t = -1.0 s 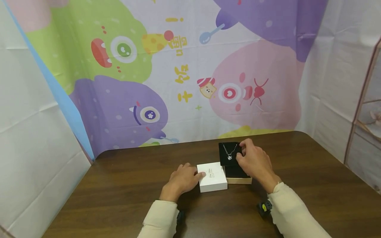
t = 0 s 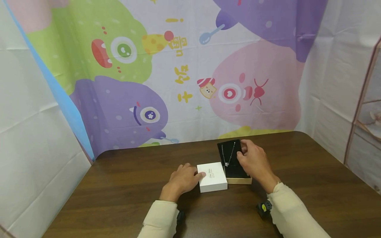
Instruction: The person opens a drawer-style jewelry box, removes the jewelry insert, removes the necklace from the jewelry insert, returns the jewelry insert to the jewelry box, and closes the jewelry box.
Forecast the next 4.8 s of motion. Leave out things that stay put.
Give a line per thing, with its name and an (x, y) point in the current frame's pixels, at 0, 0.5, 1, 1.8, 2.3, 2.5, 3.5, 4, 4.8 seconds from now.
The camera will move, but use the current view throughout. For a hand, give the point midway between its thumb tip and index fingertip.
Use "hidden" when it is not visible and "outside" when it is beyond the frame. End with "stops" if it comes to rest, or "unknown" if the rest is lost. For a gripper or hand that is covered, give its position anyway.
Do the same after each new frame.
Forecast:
black velvet jewelry insert: (230, 154) (230, 152) (228, 150) (227, 149) (227, 149) (226, 150) (222, 151) (221, 152) (220, 153)
silver pendant necklace: (227, 159) (226, 156) (224, 155) (223, 153) (222, 153) (222, 155) (218, 156) (217, 157) (217, 159)
left hand: (199, 171) (199, 171) (198, 171) (199, 171) (197, 170) (199, 168) (208, 164) stops
right hand: (236, 145) (236, 145) (233, 149) (231, 151) (231, 151) (231, 152) (227, 150) stops

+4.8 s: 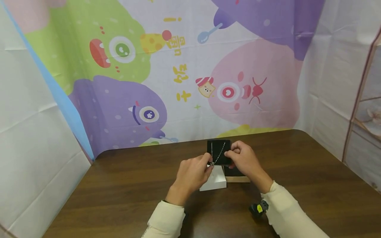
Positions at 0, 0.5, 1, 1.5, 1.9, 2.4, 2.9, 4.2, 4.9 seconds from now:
black velvet jewelry insert: (218, 152) (219, 152) (219, 153) (217, 154) (217, 155) (217, 156) (218, 158) (218, 162) (218, 163)
silver pendant necklace: (215, 158) (216, 158) (216, 159) (215, 158) (214, 158) (213, 155) (211, 155) (205, 154) (202, 152)
left hand: (209, 162) (210, 162) (210, 162) (208, 162) (208, 161) (205, 159) (204, 159) (197, 152) (194, 150)

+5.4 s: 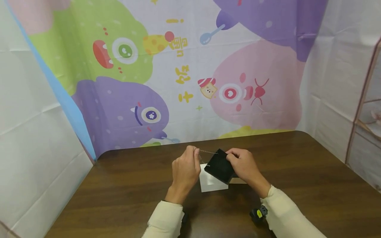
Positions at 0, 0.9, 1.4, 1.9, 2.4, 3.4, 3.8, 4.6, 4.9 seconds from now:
left hand: (195, 150) (193, 149) (191, 148) (191, 148) (189, 148) (188, 148) (189, 145) stops

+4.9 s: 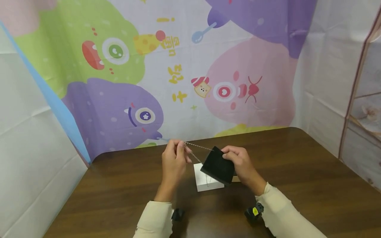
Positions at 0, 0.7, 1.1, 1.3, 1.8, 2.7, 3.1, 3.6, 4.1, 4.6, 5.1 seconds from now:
silver pendant necklace: (195, 151) (190, 155) (191, 156) (190, 155) (189, 153) (187, 154) (179, 167) (179, 167) (181, 169) (182, 171) (182, 176)
left hand: (184, 143) (181, 142) (180, 142) (180, 142) (179, 143) (176, 142) (173, 141) (176, 142) (178, 143) (180, 143) (181, 144)

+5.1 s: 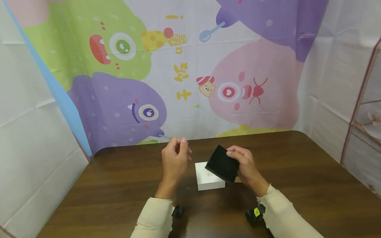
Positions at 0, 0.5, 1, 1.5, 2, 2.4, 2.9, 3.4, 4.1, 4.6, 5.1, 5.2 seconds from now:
silver pendant necklace: (185, 174) (182, 171) (178, 169) (175, 167) (173, 165) (172, 167) (173, 168) (175, 168) stops
left hand: (185, 142) (183, 141) (178, 140) (174, 138) (172, 138) (171, 139) (171, 140) (171, 142) (171, 144) (170, 146) stops

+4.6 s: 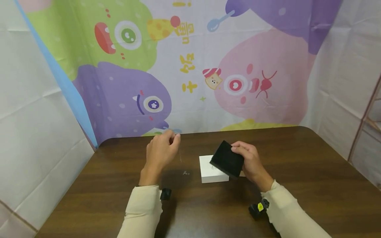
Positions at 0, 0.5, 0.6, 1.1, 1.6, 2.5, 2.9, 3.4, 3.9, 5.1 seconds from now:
silver pendant necklace: (182, 161) (182, 162) (182, 163) (183, 165) (184, 166) (184, 168) (185, 169) (185, 171) stops
left hand: (175, 139) (176, 140) (177, 141) (178, 144) (178, 146) (178, 151) (179, 153) (180, 155) (180, 155) (180, 159)

